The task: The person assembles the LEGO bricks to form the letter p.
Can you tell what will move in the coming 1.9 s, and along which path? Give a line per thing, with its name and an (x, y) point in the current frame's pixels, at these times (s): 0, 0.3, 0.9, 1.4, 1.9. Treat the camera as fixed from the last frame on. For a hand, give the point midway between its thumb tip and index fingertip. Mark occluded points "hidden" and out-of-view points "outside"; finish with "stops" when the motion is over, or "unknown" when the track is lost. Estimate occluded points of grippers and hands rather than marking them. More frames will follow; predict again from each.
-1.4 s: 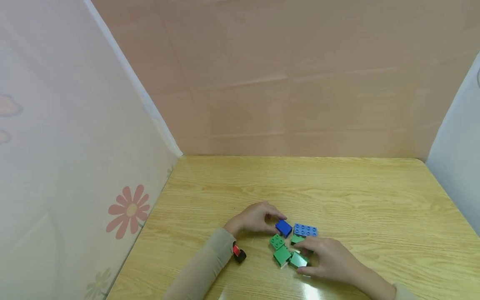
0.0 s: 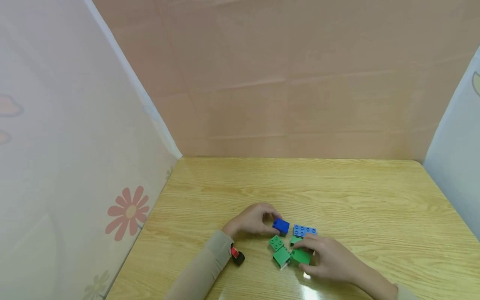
small dark blue brick: (281, 226) (280, 223) (282, 214) (285, 208) (288, 202)
green square brick: (301, 257) (301, 248) (303, 222) (307, 208) (307, 200)
left hand: (285, 231) (285, 227) (287, 218) (292, 212) (295, 205)
right hand: (301, 262) (303, 252) (309, 224) (315, 210) (315, 201)

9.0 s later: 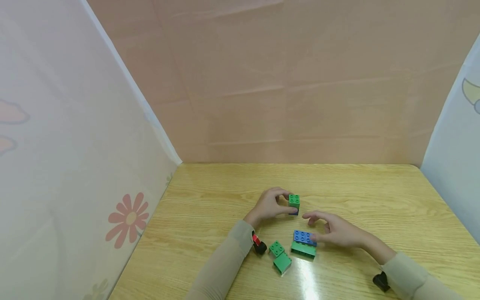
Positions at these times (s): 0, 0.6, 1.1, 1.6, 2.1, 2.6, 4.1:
flat blue rectangular brick: (305, 238) (305, 238) (305, 237) (305, 236) (304, 234) (305, 223) (303, 196)
right hand: (312, 230) (314, 239) (311, 239) (310, 241) (310, 238) (311, 228) (312, 198)

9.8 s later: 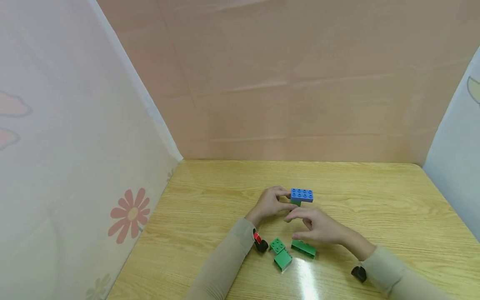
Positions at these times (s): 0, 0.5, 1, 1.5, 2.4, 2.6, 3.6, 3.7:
green square brick: (277, 246) (277, 246) (277, 246) (277, 246) (281, 236) (282, 230) (294, 195) (296, 193)
right hand: (293, 232) (287, 243) (282, 247) (282, 249) (285, 237) (287, 231) (301, 195) (302, 193)

